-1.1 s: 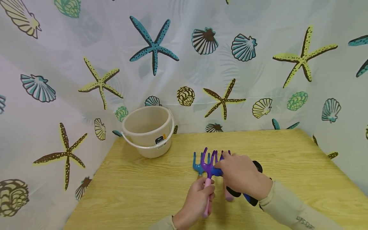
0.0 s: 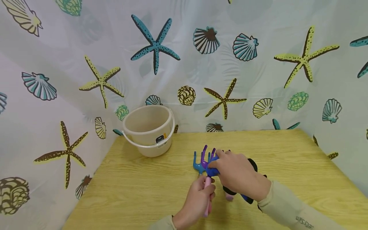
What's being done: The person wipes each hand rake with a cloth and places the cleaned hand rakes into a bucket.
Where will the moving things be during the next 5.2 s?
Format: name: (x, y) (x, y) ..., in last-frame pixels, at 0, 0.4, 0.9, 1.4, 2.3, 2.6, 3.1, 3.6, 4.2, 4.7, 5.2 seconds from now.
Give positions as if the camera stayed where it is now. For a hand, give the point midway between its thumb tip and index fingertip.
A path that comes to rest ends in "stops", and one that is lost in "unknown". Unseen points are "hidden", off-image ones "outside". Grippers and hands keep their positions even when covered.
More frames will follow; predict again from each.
purple hand rake with pink handle: (208, 178) (210, 180) (209, 177) (208, 179) (213, 182) (215, 182) (213, 178) (211, 178) (208, 176) stops
blue and black cloth: (231, 176) (234, 162) (232, 173) (231, 179) (229, 172) (231, 162) (230, 168) (239, 177) (242, 177) (242, 162) (233, 176)
right hand: (214, 168) (217, 158) (214, 166) (213, 170) (215, 170) (212, 162) (215, 167) (221, 170) (222, 169) (226, 159) (216, 170)

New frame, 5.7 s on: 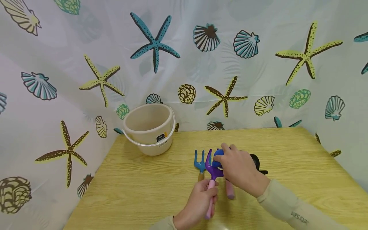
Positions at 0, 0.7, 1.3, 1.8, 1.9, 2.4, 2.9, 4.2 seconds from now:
blue and black cloth: (235, 164) (229, 173) (230, 155) (229, 167) (230, 168) (237, 172) (237, 168) (226, 167)
left hand: (219, 183) (218, 180) (221, 184) (220, 181) (220, 181) (216, 178) (214, 177) (216, 179)
right hand: (219, 161) (210, 167) (214, 154) (212, 166) (213, 168) (219, 166) (219, 162) (209, 167)

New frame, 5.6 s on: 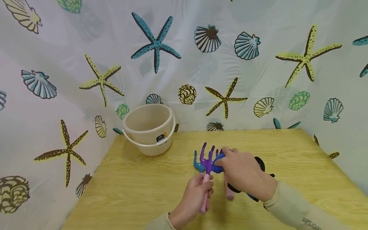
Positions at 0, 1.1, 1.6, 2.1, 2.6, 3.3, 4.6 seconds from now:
blue and black cloth: (238, 171) (241, 165) (234, 169) (238, 155) (228, 167) (229, 169) (236, 173)
right hand: (220, 166) (223, 162) (217, 164) (220, 153) (209, 164) (212, 164) (221, 176)

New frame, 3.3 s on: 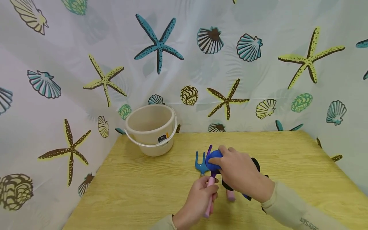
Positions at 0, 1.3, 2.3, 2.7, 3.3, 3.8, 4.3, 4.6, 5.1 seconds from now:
purple hand rake with pink handle: (212, 178) (213, 179) (207, 169) (205, 171) (207, 173) (208, 175) (205, 174) (208, 176) (214, 181)
blue and black cloth: (231, 170) (238, 174) (234, 165) (228, 169) (231, 174) (235, 167) (229, 171) (228, 175) (239, 170)
left hand: (219, 180) (219, 182) (212, 170) (212, 171) (213, 175) (213, 177) (211, 176) (213, 177) (217, 183)
right hand: (214, 164) (223, 177) (219, 155) (213, 162) (214, 166) (221, 153) (215, 160) (211, 165) (222, 154)

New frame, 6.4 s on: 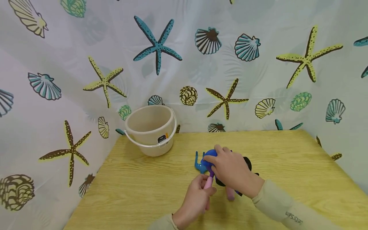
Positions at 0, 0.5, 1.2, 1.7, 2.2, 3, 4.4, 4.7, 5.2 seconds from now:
blue and black cloth: (225, 169) (227, 170) (228, 168) (230, 161) (230, 170) (230, 170) (233, 168) (235, 167) (233, 172)
right hand: (207, 159) (209, 159) (209, 163) (213, 164) (217, 163) (218, 157) (218, 153) (220, 151) (221, 156)

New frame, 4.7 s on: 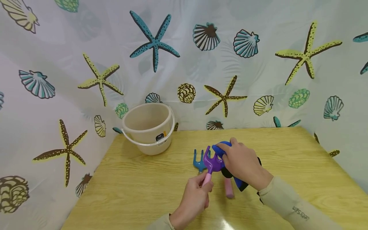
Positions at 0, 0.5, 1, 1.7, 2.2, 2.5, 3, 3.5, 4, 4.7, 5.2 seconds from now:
blue and black cloth: (233, 165) (232, 170) (225, 174) (226, 166) (229, 164) (231, 166) (235, 166) (234, 173) (243, 167) (239, 180) (238, 170)
right hand: (219, 149) (219, 155) (210, 162) (209, 155) (213, 151) (212, 153) (217, 152) (216, 161) (225, 152) (221, 166) (224, 152)

